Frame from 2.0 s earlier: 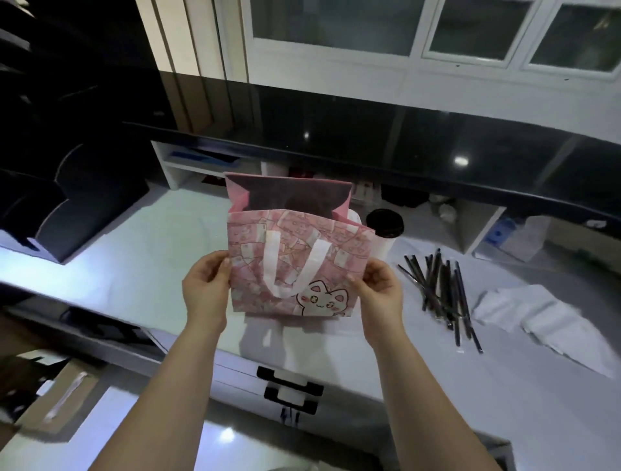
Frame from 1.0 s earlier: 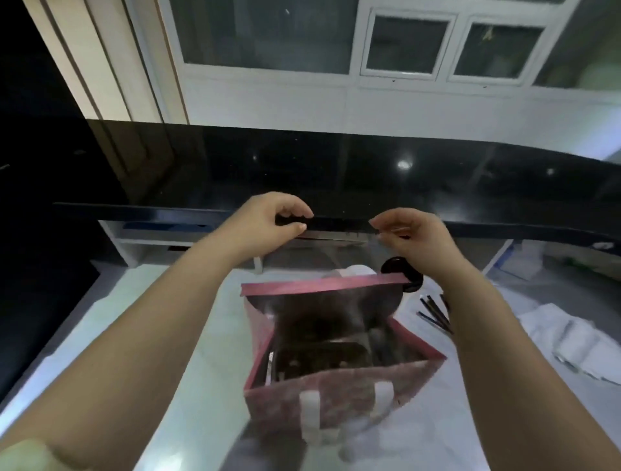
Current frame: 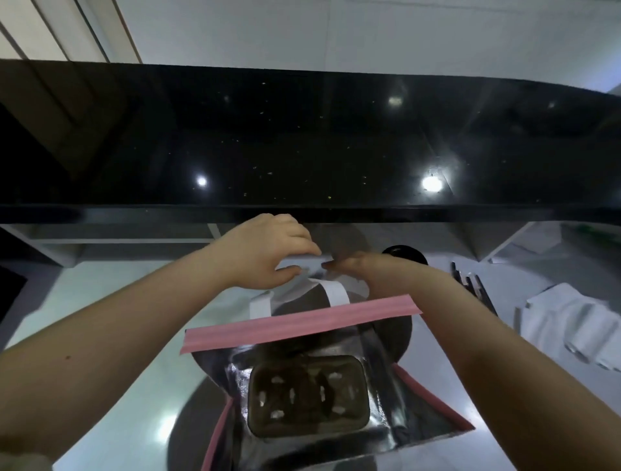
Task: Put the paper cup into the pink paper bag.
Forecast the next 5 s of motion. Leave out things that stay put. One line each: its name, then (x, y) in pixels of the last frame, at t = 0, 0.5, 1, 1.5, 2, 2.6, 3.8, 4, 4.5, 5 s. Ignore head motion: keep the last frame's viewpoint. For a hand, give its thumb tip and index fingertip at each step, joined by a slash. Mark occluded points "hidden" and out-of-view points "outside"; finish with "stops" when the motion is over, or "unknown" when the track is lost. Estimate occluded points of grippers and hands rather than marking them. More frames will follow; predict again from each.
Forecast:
pink paper bag with white handles: (320, 398) (320, 398) (320, 398) (320, 398) (320, 406) (314, 411) (308, 400) (312, 402) (306, 409) (301, 411)
brown paper cup with white lid: (347, 284) (371, 262) (398, 219) (315, 320) (349, 393) (350, 365) (261, 437) (258, 431) (253, 420) (266, 410)
left hand: (299, 271)/(316, 253) (294, 250)/(314, 225) (298, 302)/(317, 267) (274, 416)/(286, 384) (291, 465)/(293, 330) outside/(251, 358) outside/(254, 388) outside/(248, 394) outside/(242, 384) (278, 402)/(282, 343)
right hand: (362, 298)/(323, 264) (399, 285)/(353, 238) (437, 279)/(412, 159) (358, 436)/(248, 299) outside/(282, 382) (367, 417)/(328, 346) outside/(216, 424) outside/(218, 414) outside/(219, 404) (310, 424)/(276, 391)

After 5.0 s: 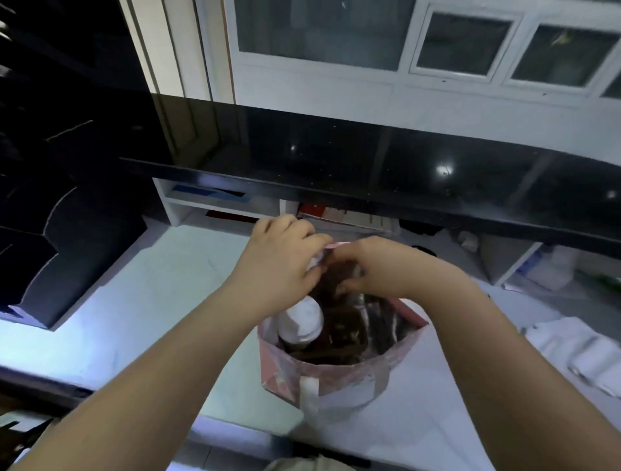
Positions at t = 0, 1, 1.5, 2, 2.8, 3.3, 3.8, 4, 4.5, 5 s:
white paper cup with black lid: (417, 267) (417, 267) (417, 259) (416, 266) (415, 187) (338, 239) (343, 313) (366, 307) (344, 316) (340, 319)
left hand: (321, 264)/(329, 237) (423, 243)/(438, 228) (408, 255)/(424, 249) (402, 253)/(420, 246) (365, 187)/(378, 168) (301, 263)/(300, 249) (316, 321)/(325, 279) (310, 344)/(324, 266) (322, 343)/(329, 259) (321, 330)/(332, 264)
right hand: (336, 286)/(319, 268) (455, 248)/(448, 229) (413, 267)/(418, 245) (414, 280)/(415, 246) (410, 214)/(411, 146) (342, 264)/(323, 190) (346, 323)/(323, 271) (371, 319)/(351, 265) (356, 331)/(336, 279) (340, 343)/(330, 292)

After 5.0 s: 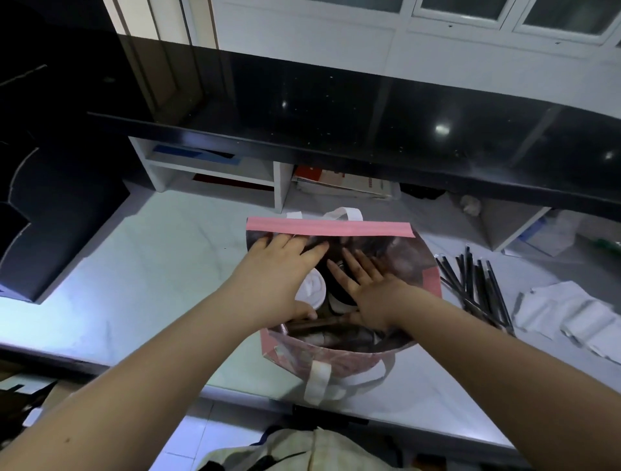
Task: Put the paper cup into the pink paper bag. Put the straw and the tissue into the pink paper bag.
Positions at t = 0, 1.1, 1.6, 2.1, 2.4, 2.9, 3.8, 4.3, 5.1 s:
pink paper bag with white handles: (340, 303) (336, 291) (331, 289) (331, 292) (335, 294) (335, 295) (329, 284) stops
white paper cup with black lid: (341, 289) (346, 302) (346, 302) (346, 302) (346, 302) hidden hidden hidden hidden
left hand: (323, 303)/(334, 234) (220, 256)/(257, 255) (191, 270)/(226, 266) (217, 275)/(248, 273) (221, 273)/(253, 276) (286, 335)/(262, 294) (259, 345)/(258, 333) (283, 378)/(269, 365) (483, 341)/(482, 318)
right hand: (340, 314)/(329, 261) (263, 239)/(256, 283) (258, 235)/(243, 277) (246, 255)/(240, 288) (303, 264)/(282, 253) (415, 234)/(415, 214) (376, 344)/(383, 342) (396, 371)/(413, 355) (544, 361)/(543, 348)

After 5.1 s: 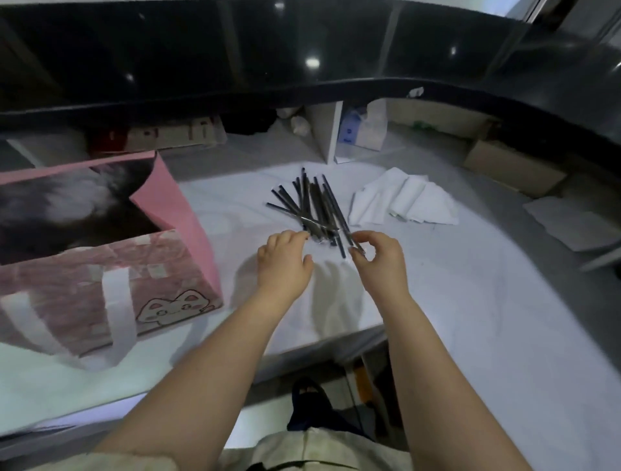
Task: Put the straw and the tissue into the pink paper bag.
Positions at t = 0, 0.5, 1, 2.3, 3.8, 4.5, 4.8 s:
pink paper bag with white handles: (102, 257) (102, 257) (102, 257) (102, 257) (102, 257) (148, 256) (166, 255)
pair of black wrapped straws: hidden hidden (307, 194) (352, 187) outside hidden hidden
left hand: (307, 252)/(305, 231) (289, 226)/(283, 209) (284, 215)/(277, 198) (298, 222)/(295, 201) outside outside outside
right hand: (353, 247)/(352, 236) (315, 221)/(314, 221) (309, 217)/(322, 214) (343, 207)/(347, 212) outside (68, 211)/(60, 195) (65, 197)/(52, 180)

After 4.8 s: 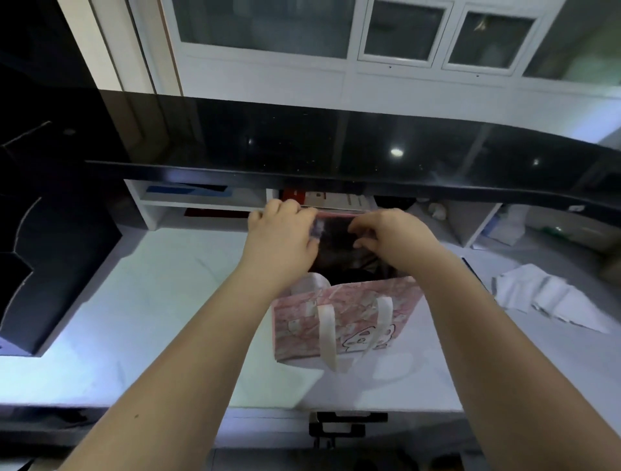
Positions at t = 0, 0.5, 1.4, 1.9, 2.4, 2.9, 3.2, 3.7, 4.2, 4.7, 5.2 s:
white tissue: (567, 300) (567, 300) (567, 300) (567, 300) (550, 296) (555, 298) (556, 293) (564, 291) (590, 278) (577, 297) (561, 297)
left hand: (317, 232)/(317, 203) (390, 218)/(392, 206) (585, 271)/(582, 254) (551, 293)/(545, 280) (549, 296)/(540, 286) (551, 301)/(554, 298) (553, 299)/(555, 293) (558, 295)/(557, 279) (575, 275)/(582, 273) (553, 280)/(552, 261) (564, 306)/(556, 282)
right hand: (359, 241)/(348, 228) (450, 245)/(447, 229) outside (573, 302)/(571, 295) (550, 296)/(556, 280) (558, 301)/(558, 289) (564, 301)/(568, 297) (582, 301)/(584, 292) (597, 277)/(604, 270) (613, 305)/(598, 294) (567, 301)/(576, 293)

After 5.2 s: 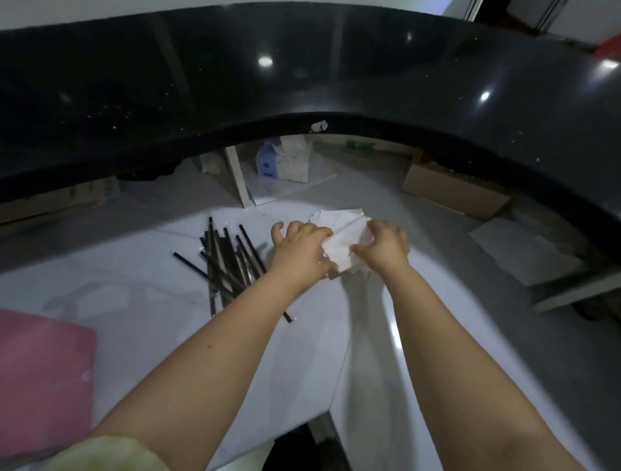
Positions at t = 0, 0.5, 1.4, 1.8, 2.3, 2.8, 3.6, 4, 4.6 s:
pink paper bag with white handles: (46, 384) (46, 384) (46, 384) (46, 384) (52, 356) (54, 351) (54, 338) (68, 322) (85, 316)
white tissue: (346, 243) (341, 246) (58, 182) outside outside outside outside stops
left hand: (337, 263)/(331, 230) (333, 247)/(324, 217) (20, 215)/outside outside outside outside outside outside outside
right hand: (352, 246)/(366, 227) (354, 247)/(352, 241) (76, 161)/(44, 156) outside outside outside outside outside (40, 425)/(35, 432)

